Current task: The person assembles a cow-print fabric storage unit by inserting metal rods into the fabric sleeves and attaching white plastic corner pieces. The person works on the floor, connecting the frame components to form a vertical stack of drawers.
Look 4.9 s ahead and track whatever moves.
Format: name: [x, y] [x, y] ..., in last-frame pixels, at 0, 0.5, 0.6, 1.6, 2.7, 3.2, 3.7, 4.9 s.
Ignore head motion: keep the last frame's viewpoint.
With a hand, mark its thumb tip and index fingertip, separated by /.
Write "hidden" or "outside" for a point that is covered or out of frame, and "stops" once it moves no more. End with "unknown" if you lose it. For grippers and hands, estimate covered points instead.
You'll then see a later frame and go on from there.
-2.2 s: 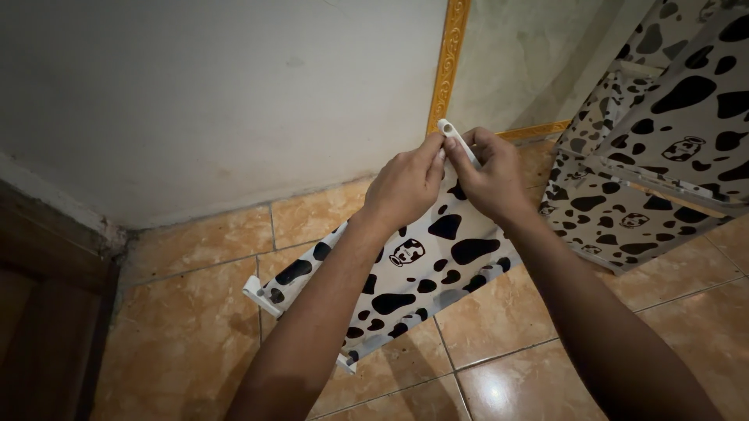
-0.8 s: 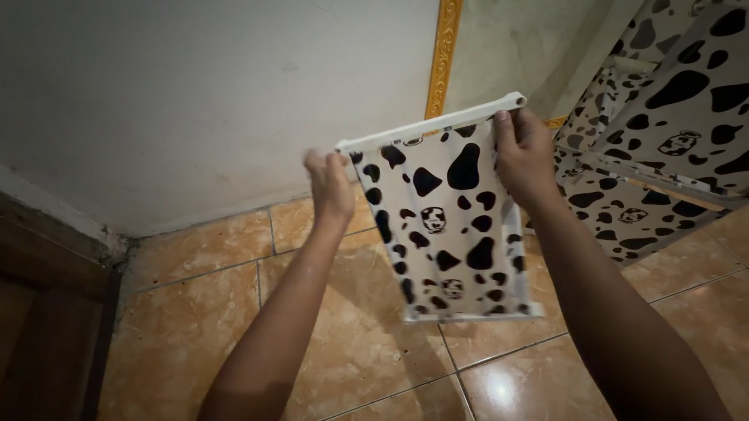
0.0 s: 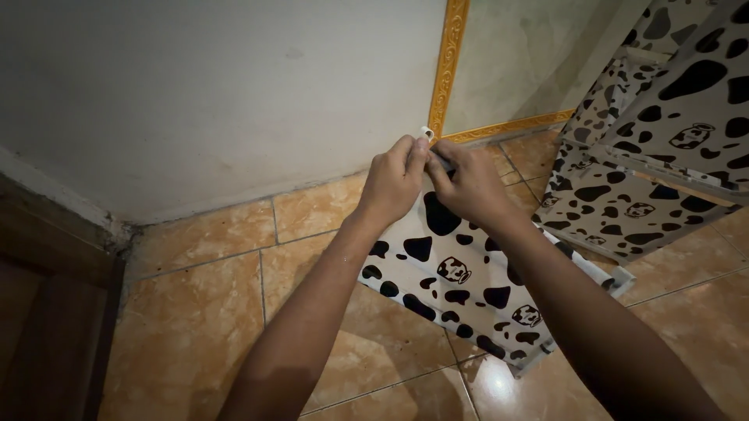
cow-print fabric shelf panel: [462, 271] [449, 240] [438, 227] [457, 264] [461, 272] [452, 268] [458, 278] [482, 229]
white plastic side bracket: [412, 158] [408, 161] [396, 157] [409, 163] [394, 197] [407, 167] [406, 167] [393, 176]
white plastic side bracket with black tie: [568, 327] [503, 294] [498, 265] [564, 325] [590, 314] [560, 318] [585, 329] [564, 249]
pair of metal rods: hidden hidden hidden [451, 272] [450, 280] [444, 274] [447, 282] [487, 218]
left hand: [424, 141]/[420, 159] [407, 185]/[400, 186] [397, 173]/[392, 180] [432, 147]/[414, 143] [413, 157]/[409, 169] [422, 154]/[413, 157] [423, 154]/[413, 154] [399, 158]/[405, 162]
right hand: [425, 159]/[437, 164] [445, 140]/[450, 139] [430, 154]/[441, 132] [427, 157]/[431, 153] [413, 174]/[420, 171] [418, 172]/[418, 166] [416, 173]/[422, 174] [402, 184]/[403, 174]

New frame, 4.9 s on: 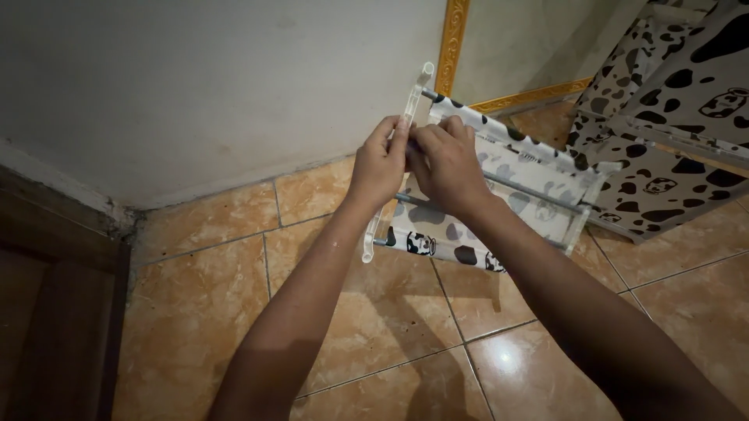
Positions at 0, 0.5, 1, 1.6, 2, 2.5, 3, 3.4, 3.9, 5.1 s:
cow-print fabric shelf panel: [497, 199] [518, 223] [518, 229] [474, 248] [461, 255] [454, 250] [458, 262] stops
white plastic side bracket: [398, 146] [400, 148] [394, 160] [406, 163] [401, 186] [372, 209] [376, 224] [377, 231] [372, 238] [373, 240]
white plastic side bracket with black tie: [582, 216] [640, 248] [643, 264] [558, 260] [524, 276] [521, 264] [513, 264] stops
pair of metal rods: [503, 187] [517, 217] [524, 215] [456, 228] [449, 242] [460, 250] [454, 256] [452, 257] [450, 257] [453, 249]
pair of metal rods: [431, 96] [434, 104] [439, 113] [449, 125] [425, 157] hidden hidden hidden hidden [452, 222]
left hand: [405, 125]/[411, 129] [406, 128]/[418, 136] [401, 126]/[414, 138] [407, 170]/[405, 182] [399, 193]/[402, 207] [373, 212]/[380, 222] [376, 228]/[378, 236] [377, 234]/[379, 244] [374, 244]/[377, 251] [374, 254]/[374, 256]
right hand: [408, 154]/[410, 143] [407, 158]/[417, 153] [412, 160]/[423, 162] [418, 167]/[432, 173] [409, 194]/[415, 187] [387, 247]/[390, 234] [379, 256]/[381, 248] [380, 262]/[381, 252] [380, 260]/[396, 258] [369, 287]/[369, 274]

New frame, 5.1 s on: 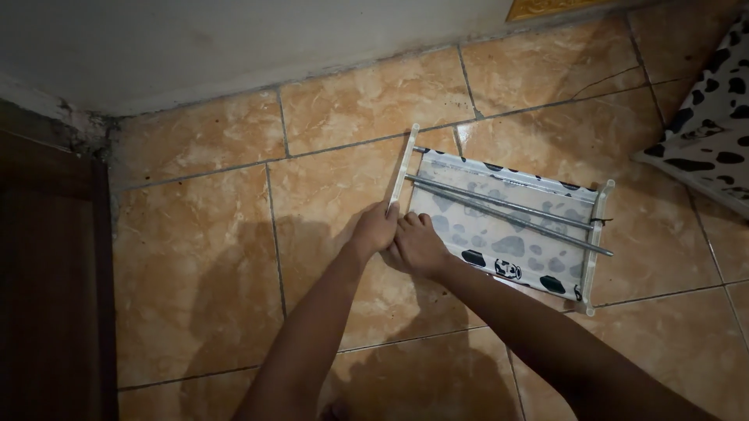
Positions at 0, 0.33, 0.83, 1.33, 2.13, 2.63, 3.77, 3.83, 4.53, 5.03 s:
cow-print fabric shelf panel: [501, 225] [507, 223] [503, 215] [485, 214] [486, 218] [481, 219] [462, 235] [464, 236] [479, 258] [471, 244]
white plastic side bracket: [398, 187] [391, 187] [372, 184] [371, 191] stops
white plastic side bracket with black tie: [596, 246] [596, 246] [596, 246] [596, 246] [596, 246] [596, 246] [578, 238] [582, 235] [596, 186] [594, 175]
pair of metal rods: [506, 210] [506, 210] [506, 210] [490, 199] [499, 199] [499, 203] [488, 206] [490, 209] [485, 230] [481, 239]
pair of metal rods: [503, 171] [507, 171] [505, 164] [491, 164] [496, 166] [493, 171] [461, 181] [459, 184] [484, 314] [471, 290]
left hand: [396, 204]/[394, 206] [388, 205]/[386, 209] [365, 210]/[354, 203] [397, 215]/[388, 188] [411, 239]/[411, 216] [432, 234]/[428, 207] [506, 215]/[509, 212] [509, 219]/[510, 213] [526, 214]/[513, 207] [517, 202]/[498, 200]
right hand: [388, 247]/[389, 231] [387, 246]/[395, 236] [427, 218]/[427, 205] [535, 226]/[553, 198] [533, 216]/[532, 208] [528, 217]/[523, 205] [561, 230]/[577, 220] [567, 224]/[583, 214] [579, 185]/[580, 188] [578, 174]/[583, 172]

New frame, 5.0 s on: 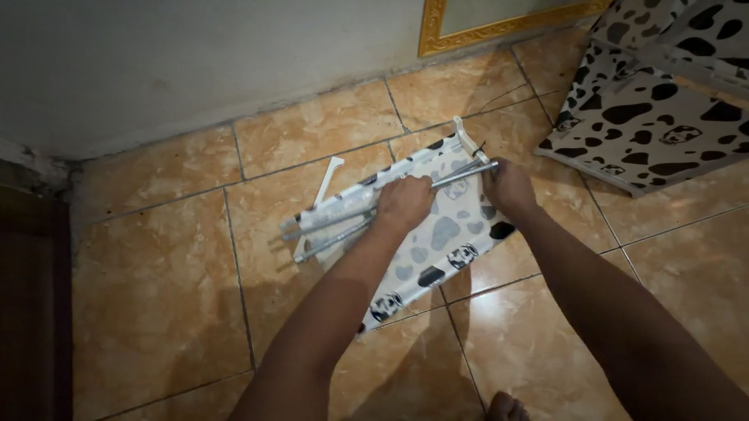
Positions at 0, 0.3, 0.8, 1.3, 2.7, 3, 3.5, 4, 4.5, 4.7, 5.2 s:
cow-print fabric shelf panel: [421, 240] [429, 245] [462, 222] [463, 245] [433, 247] [437, 249] [450, 201] [403, 239] [402, 228] [416, 227] [369, 238]
white plastic side bracket with black tie: [482, 164] [487, 157] [540, 156] [531, 165] [479, 143] [472, 138] [549, 119] [507, 148] [480, 160] [486, 163] [483, 152]
pair of metal rods: [392, 207] [395, 202] [343, 192] [346, 194] stops
pair of metal rods: [427, 281] [446, 292] [475, 268] [491, 295] hidden hidden [486, 224] [426, 276] [420, 253] [434, 241] [376, 232]
left hand: [437, 192]/[426, 194] [447, 184]/[434, 199] [361, 184]/[353, 185] [347, 226]/[342, 210] [441, 133]/[434, 145] [448, 137]/[441, 146] [445, 140]/[438, 149] [426, 143]/[417, 151] [430, 167]/[444, 146] [451, 195]/[459, 196] [479, 225]/[473, 222]
right hand: [482, 168]/[487, 167] [486, 165]/[492, 170] [541, 161]/[549, 164] [534, 173]/[540, 175] [477, 152]/[486, 149] [464, 133]/[471, 132] [514, 114]/[517, 111] [480, 110]/[474, 122] [458, 108]/[452, 128] [464, 101]/[457, 122] [470, 97]/[460, 113]

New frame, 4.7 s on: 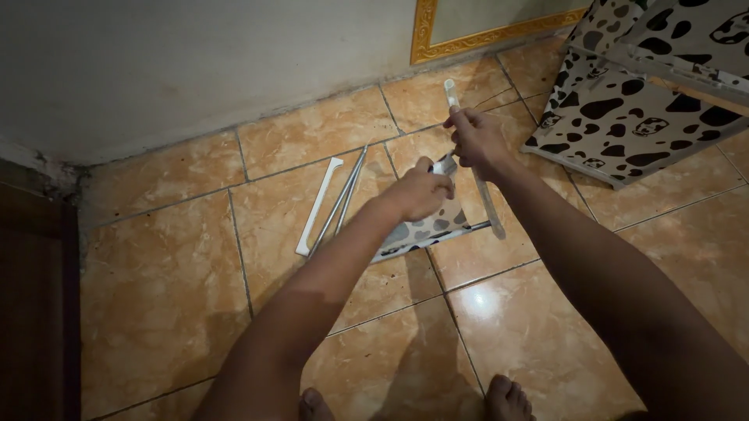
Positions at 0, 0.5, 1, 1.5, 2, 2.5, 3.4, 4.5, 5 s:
cow-print fabric shelf panel: [410, 228] [365, 240] [343, 247] [309, 246] [305, 256] [294, 234] [270, 228] [148, 246] [233, 293]
white plastic side bracket with black tie: [475, 166] [473, 156] [435, 120] [449, 179] [431, 194] [434, 202] [424, 208] stops
pair of metal rods: [427, 241] [371, 233] [349, 234] [310, 236] [305, 249] [306, 228] [390, 161] [427, 141] [367, 221]
left hand: [443, 197]/[450, 198] [469, 225]/[464, 222] [447, 204]/[437, 201] [378, 185]/[370, 187] [363, 197]/[354, 199] [381, 202]/[371, 198] [358, 201]/[351, 190] [236, 197]/[228, 188] [295, 219]/[296, 206]
right hand: [454, 107]/[447, 127] [459, 104]/[450, 118] [443, 134]/[452, 136] [446, 183]/[452, 187] [435, 203]/[438, 193] [409, 174]/[413, 176] [433, 127]/[432, 139] [460, 166]/[470, 164] [359, 237]/[367, 242]

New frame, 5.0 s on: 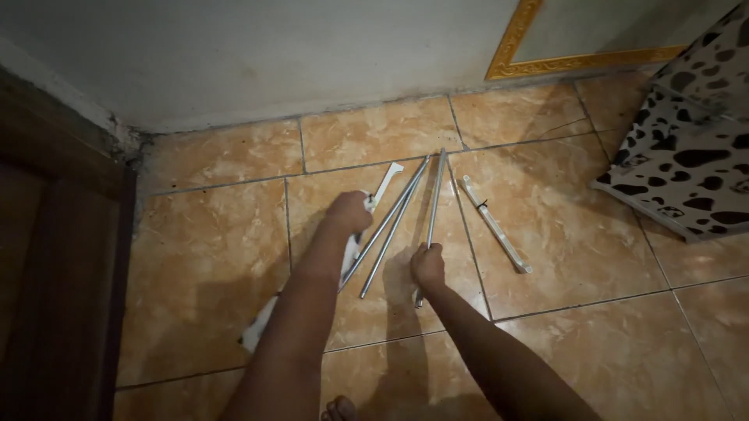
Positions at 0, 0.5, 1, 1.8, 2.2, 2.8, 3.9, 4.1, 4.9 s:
cow-print fabric shelf panel: [304, 281] [354, 301] [360, 299] [363, 298] [259, 291] [292, 229] stops
white plastic side bracket: [382, 189] [382, 189] [382, 189] [382, 189] [382, 189] [382, 189] [382, 189] [382, 189] [375, 174]
pair of metal rods: [391, 225] [391, 225] [409, 202] [409, 214] [418, 150] [372, 124] [370, 95] [373, 94] [377, 113]
pair of metal rods: [431, 228] [418, 226] [411, 219] [423, 220] [437, 152] [382, 130] [370, 94] [373, 92] [370, 98]
left hand: [367, 215]/[368, 203] [389, 241]/[381, 234] [392, 247]/[395, 249] [397, 247]/[396, 249] [351, 207]/[342, 185] [297, 137]/[290, 144] [307, 103]/[288, 102] [305, 100]/[280, 101] [377, 187]/[366, 180]
right hand: [422, 243]/[428, 250] [405, 242]/[413, 254] [399, 237]/[411, 252] [416, 235]/[426, 237] [440, 163]/[452, 155] [396, 134]/[398, 126] [413, 97]/[432, 77] [415, 100]/[437, 77] [481, 216]/[489, 210]

